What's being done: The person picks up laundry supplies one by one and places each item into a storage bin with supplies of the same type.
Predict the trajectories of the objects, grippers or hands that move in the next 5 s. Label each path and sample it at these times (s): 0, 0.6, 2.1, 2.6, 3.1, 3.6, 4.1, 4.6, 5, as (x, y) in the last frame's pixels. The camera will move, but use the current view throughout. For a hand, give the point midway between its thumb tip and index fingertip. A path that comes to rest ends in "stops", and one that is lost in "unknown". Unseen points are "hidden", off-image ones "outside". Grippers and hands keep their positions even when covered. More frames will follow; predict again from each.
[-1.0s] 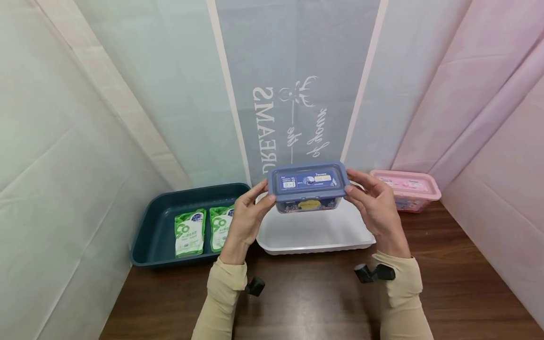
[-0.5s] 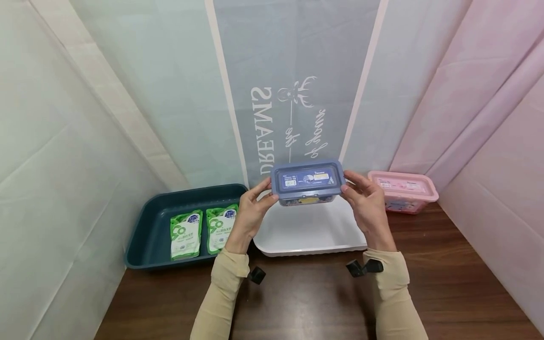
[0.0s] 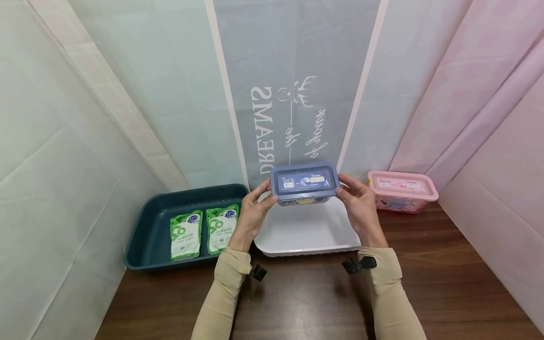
left hand: (278, 189) (279, 193) (280, 199) (280, 199) (280, 199) (280, 199) (277, 199) (280, 200) (283, 200)
right hand: (343, 182) (341, 186) (340, 192) (339, 192) (338, 190) (338, 189) (353, 183) (392, 186) (404, 200)

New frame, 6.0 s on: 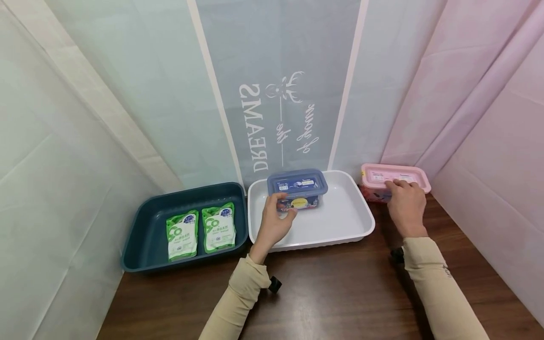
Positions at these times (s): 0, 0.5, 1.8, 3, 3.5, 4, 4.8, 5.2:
pink laundry pod box: (394, 182) (398, 188) (414, 218) (417, 238) (417, 247) (403, 258) (385, 262) (385, 262)
left hand: (296, 203) (309, 210) (348, 243) (351, 249) (353, 253) stops
right hand: (399, 189) (403, 196) (421, 228) (424, 249) (421, 261) (406, 273) (391, 281) (425, 255)

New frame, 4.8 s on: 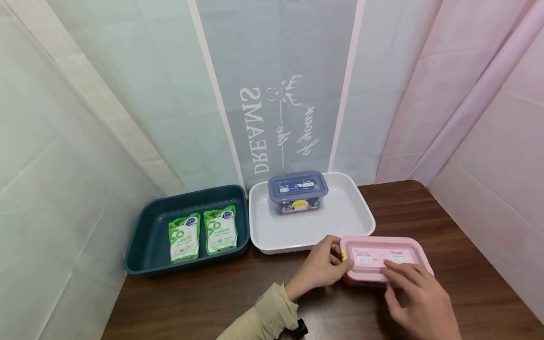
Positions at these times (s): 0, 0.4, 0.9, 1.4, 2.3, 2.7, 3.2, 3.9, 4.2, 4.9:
pink laundry pod box: (385, 262) (385, 262) (386, 262) (387, 263) (369, 234) (350, 225) (324, 214) (309, 209) (308, 213) (306, 218)
left hand: (354, 257) (353, 256) (354, 258) (354, 257) (331, 226) (314, 216) (290, 208) (280, 205) (280, 206) (279, 212)
right hand: (392, 280) (426, 254) (428, 259) unknown

